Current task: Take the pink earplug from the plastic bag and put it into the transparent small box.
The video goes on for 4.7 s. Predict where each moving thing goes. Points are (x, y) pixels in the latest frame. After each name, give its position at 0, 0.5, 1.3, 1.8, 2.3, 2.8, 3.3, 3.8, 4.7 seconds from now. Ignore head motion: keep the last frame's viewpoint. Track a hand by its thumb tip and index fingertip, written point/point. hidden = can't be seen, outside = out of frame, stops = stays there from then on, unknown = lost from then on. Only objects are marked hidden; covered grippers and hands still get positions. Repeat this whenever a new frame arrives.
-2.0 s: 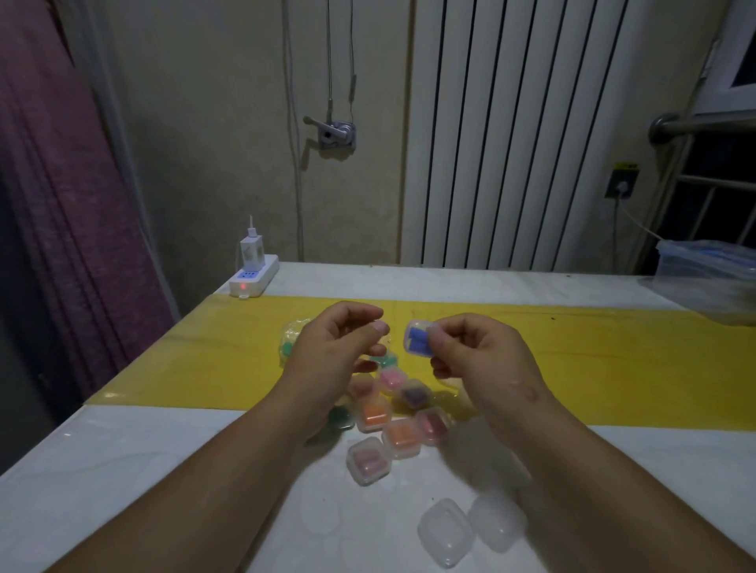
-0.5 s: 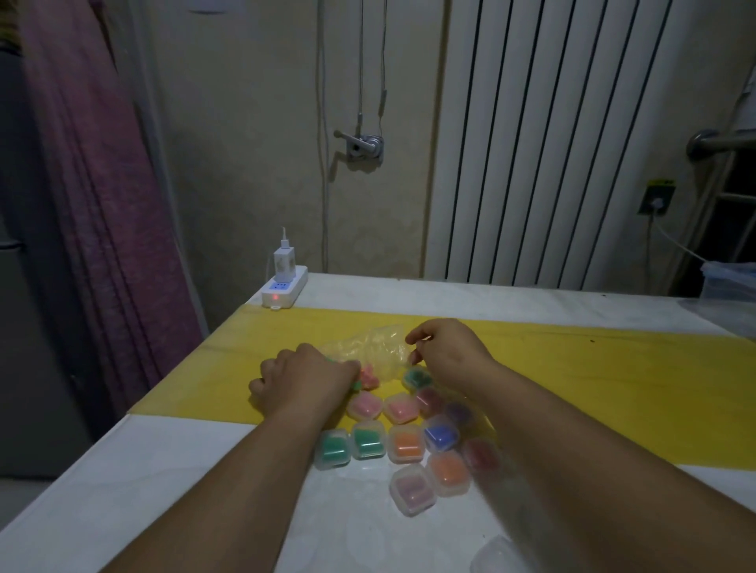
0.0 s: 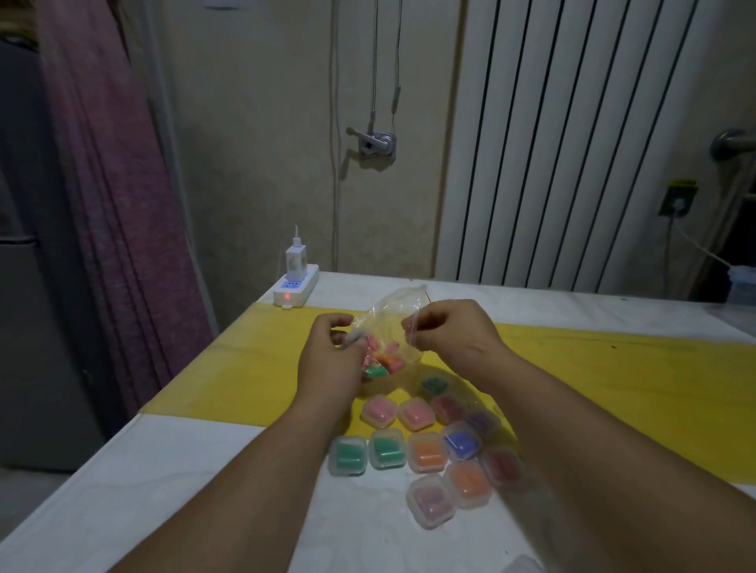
clear plastic bag of earplugs: (387, 337) (388, 338) (382, 332) (383, 327) (381, 328) (382, 329) (388, 330) (390, 355) (432, 390)
pair of pink earplugs: hidden hidden hidden hidden hidden (399, 350) (409, 341) (446, 348) (470, 374)
left hand: (362, 334)/(355, 315) (395, 358)/(371, 314) (377, 334)/(361, 309) (385, 355)/(362, 308) (388, 350)/(361, 306) (398, 354)/(368, 308) (379, 335)/(371, 325) (364, 346)/(346, 336) (464, 377)/(473, 368)
right hand: (411, 340)/(404, 331) (392, 360)/(393, 352) (385, 356)/(389, 353) (402, 341)/(392, 347) (400, 345)/(393, 349) (386, 348)/(390, 353) (387, 330)/(402, 339) (441, 345)/(446, 349) (486, 396)/(499, 404)

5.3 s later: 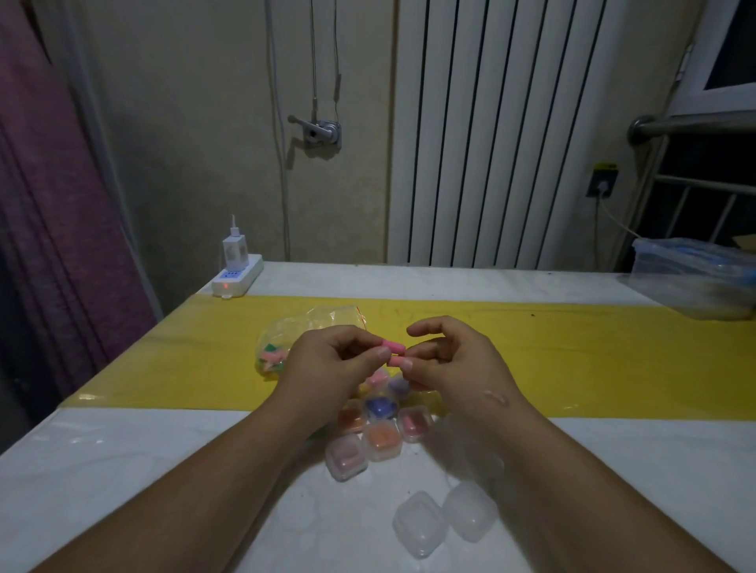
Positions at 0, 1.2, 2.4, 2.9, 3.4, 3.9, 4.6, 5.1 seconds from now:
pair of pink earplugs: (395, 352) (422, 348) (398, 372) (402, 378) (401, 380) (415, 382) (413, 350) (391, 342)
small transparent box: (421, 523) (418, 524) (379, 347) (385, 351) (385, 352) (397, 362) (372, 346) (369, 347)
left hand: (386, 348)/(397, 345) (424, 519)/(443, 483) (372, 349)/(377, 330) (386, 366)/(386, 323) (396, 364)/(393, 314) (400, 362)/(418, 332) (377, 359)/(385, 323) (383, 360)/(385, 327)
right hand: (397, 363)/(407, 334) (420, 346)/(419, 342) (402, 373)/(391, 368) (397, 357)/(390, 366) (399, 367)/(390, 374) (405, 365)/(397, 381) (423, 345)/(407, 340) (397, 345)/(395, 342)

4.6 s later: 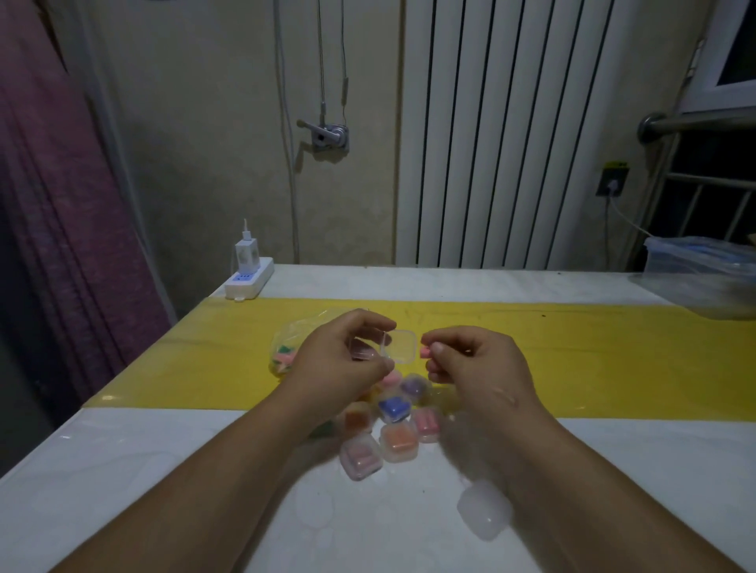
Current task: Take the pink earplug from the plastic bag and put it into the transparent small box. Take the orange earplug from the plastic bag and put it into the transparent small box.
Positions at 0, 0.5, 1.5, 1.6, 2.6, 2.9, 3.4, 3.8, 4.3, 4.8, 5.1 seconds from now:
clear plastic bag of earplugs: (295, 341) (295, 341) (295, 341) (295, 341) (295, 341) (295, 341) (295, 341) (295, 341) (310, 333) (296, 344) (295, 342)
pair of pink earplugs: (425, 351) (403, 343) (404, 352) (405, 354) (415, 361) (399, 385) (374, 421) (380, 420) stops
small transparent box: (385, 347) (381, 348) (385, 350) (386, 350) (416, 361) (398, 385) (373, 421) (380, 420) stops
left hand: (390, 360)/(398, 325) (396, 361)/(397, 328) (401, 366)/(402, 329) (399, 366)/(402, 320) (370, 331)/(380, 316) (360, 328)/(371, 313) (345, 326)/(356, 315) (293, 329)/(327, 314) (291, 330)/(282, 310) (289, 336)/(290, 317) (286, 331)/(289, 317)
right hand: (435, 346)/(420, 341) (410, 346)/(408, 343) (403, 342)/(419, 325) (407, 343)/(418, 325) (409, 351)/(417, 349) (392, 372)/(403, 362) (370, 401)/(382, 400) (386, 350)/(382, 354) (370, 341)/(357, 342) (332, 363)/(333, 367) (338, 351)/(332, 352)

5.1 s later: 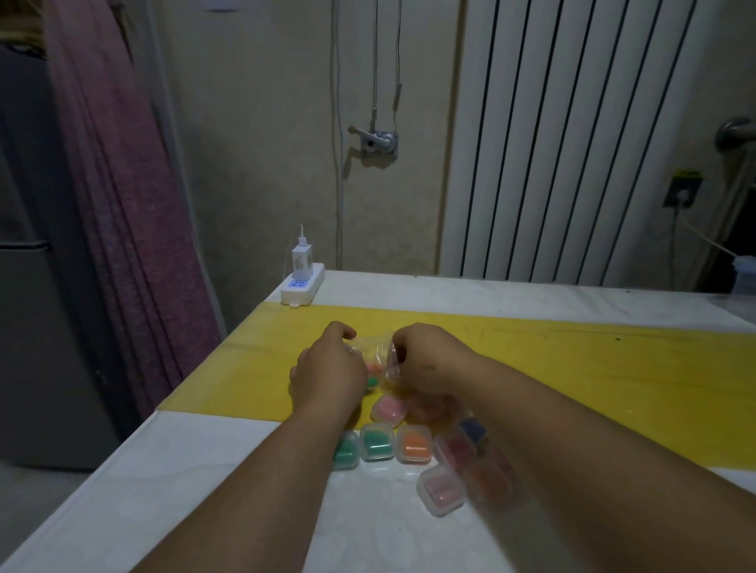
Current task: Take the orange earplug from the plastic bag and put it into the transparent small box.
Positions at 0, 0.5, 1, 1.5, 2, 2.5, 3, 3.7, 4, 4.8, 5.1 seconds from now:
clear plastic bag of earplugs: (374, 362) (374, 364) (373, 363) (369, 362) (398, 360) (371, 361) stops
pair of orange earplugs: hidden hidden hidden hidden (433, 347) (496, 378) (490, 381) (493, 384) (511, 375) (518, 374) (510, 381)
small transparent box: (594, 570) (594, 570) (594, 570) (594, 570) (594, 570) (594, 570) (594, 570) (594, 570) (594, 570) (575, 535) (478, 389)
left hand: (349, 344)/(351, 328) (347, 343)/(351, 328) (343, 341)/(352, 329) (341, 346)/(350, 328) (347, 338)/(352, 331) (435, 335)/(441, 342) (465, 382)/(474, 369) (481, 370)/(483, 374) (501, 382)/(496, 393) (580, 555)/(582, 495) (485, 417)/(485, 368)
right hand: (404, 368)/(397, 369) (405, 377)/(401, 376) (393, 364)/(389, 374) (388, 382)/(386, 366) (431, 345)/(433, 326) (489, 383)/(507, 363) (508, 391)/(507, 385) (493, 382)/(489, 372) (511, 371)/(512, 367) (517, 369)/(521, 369) (511, 372)/(515, 369)

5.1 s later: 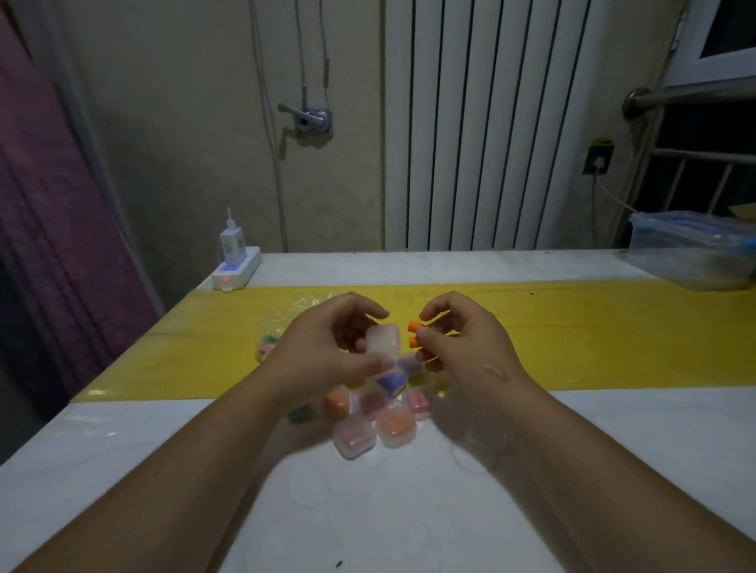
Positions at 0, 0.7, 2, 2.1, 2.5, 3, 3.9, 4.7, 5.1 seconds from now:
pair of orange earplugs: (415, 334) (395, 359) (409, 344) (411, 327) (395, 327) (389, 331) (396, 335) (391, 329) (405, 325)
small transparent box: (383, 344) (381, 334) (370, 335) (368, 332) (372, 335) (374, 333) (381, 330) (391, 329) (407, 325)
left hand: (390, 367)/(388, 324) (387, 342)/(389, 307) (381, 349)/(384, 313) (380, 345)/(381, 308) (387, 349)/(385, 314) (389, 346)/(385, 312) (385, 332)/(375, 292) (380, 332)/(385, 306) (359, 306)/(363, 293)
right hand: (418, 327)/(419, 323) (387, 333)/(382, 348) (406, 330)/(399, 339) (419, 325)/(410, 324) (404, 325)/(403, 321) (396, 326)/(392, 324) (398, 326)/(408, 317) (416, 311)/(402, 315) (407, 320)/(403, 319)

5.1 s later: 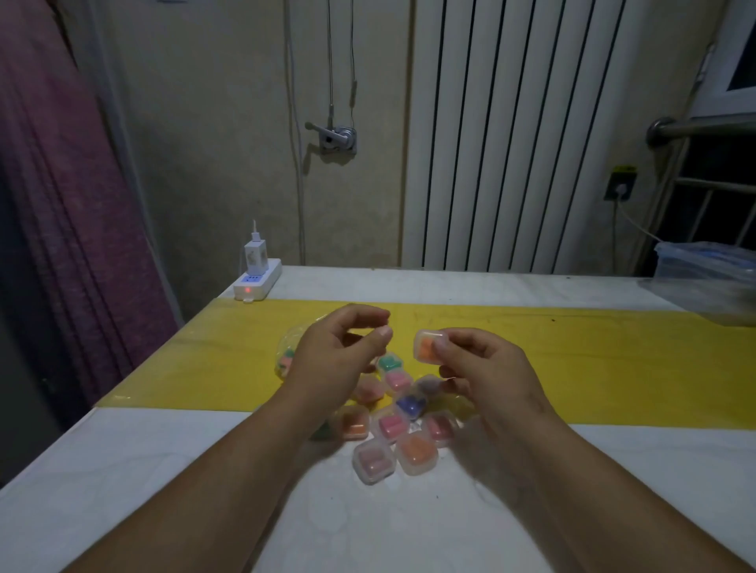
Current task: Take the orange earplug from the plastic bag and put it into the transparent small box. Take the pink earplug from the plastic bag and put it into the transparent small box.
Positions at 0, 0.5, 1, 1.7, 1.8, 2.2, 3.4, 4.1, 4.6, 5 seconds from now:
clear plastic bag of earplugs: (292, 351) (292, 351) (292, 351) (323, 340) (324, 332) (343, 304) (353, 328) (355, 324) (353, 327) (356, 321)
pair of orange earplugs: (429, 347) (425, 367) (400, 398) stops
small transparent box: (430, 347) (425, 367) (400, 398) stops
left hand: (383, 326)/(388, 313) (367, 326)/(375, 316) (318, 322)/(348, 309) (282, 334)/(275, 359) (290, 342)/(286, 361) (324, 316)/(322, 311) (343, 354)/(342, 309) (348, 337)/(341, 304) (357, 332)/(345, 302) (364, 344)/(349, 301)
right hand: (431, 343)/(427, 341) (418, 360)/(427, 347) (421, 347)/(414, 342) (346, 354)/(351, 357) (356, 345)/(355, 352) (401, 312)/(386, 315) (357, 332)/(354, 340) (360, 342)/(356, 332) (356, 347)/(356, 345) (359, 339)/(357, 339)

